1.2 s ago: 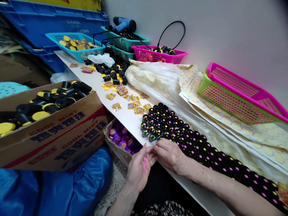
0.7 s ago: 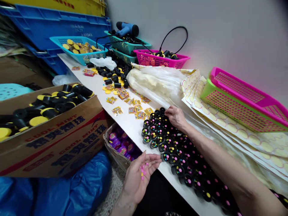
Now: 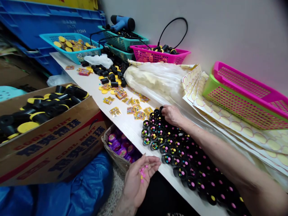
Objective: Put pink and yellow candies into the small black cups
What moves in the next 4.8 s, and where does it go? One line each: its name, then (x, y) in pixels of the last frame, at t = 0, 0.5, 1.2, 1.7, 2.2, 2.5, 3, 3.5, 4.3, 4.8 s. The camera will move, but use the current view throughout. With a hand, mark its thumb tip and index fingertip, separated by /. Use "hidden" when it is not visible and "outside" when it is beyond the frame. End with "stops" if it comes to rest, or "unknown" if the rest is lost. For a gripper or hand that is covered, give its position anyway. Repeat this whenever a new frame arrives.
handful of pink and yellow candies: (143, 173) (143, 173) (143, 175) (149, 182) (154, 190) (152, 187) (145, 174) (139, 167) stops
left hand: (146, 157)/(155, 159) (147, 156)/(156, 158) (144, 154)/(156, 156) (138, 155)/(161, 153) (152, 159)/(169, 165) (149, 159)/(165, 162) (144, 150)/(158, 151) (139, 146)/(153, 151) stops
right hand: (165, 114)/(164, 117) (165, 115)/(164, 118) (168, 113)/(165, 115) (161, 175)/(157, 175) (164, 178)/(165, 177) (161, 170)/(163, 173) (157, 145)/(156, 150) (158, 111)/(157, 113) (157, 112)/(157, 115) (159, 113)/(157, 114)

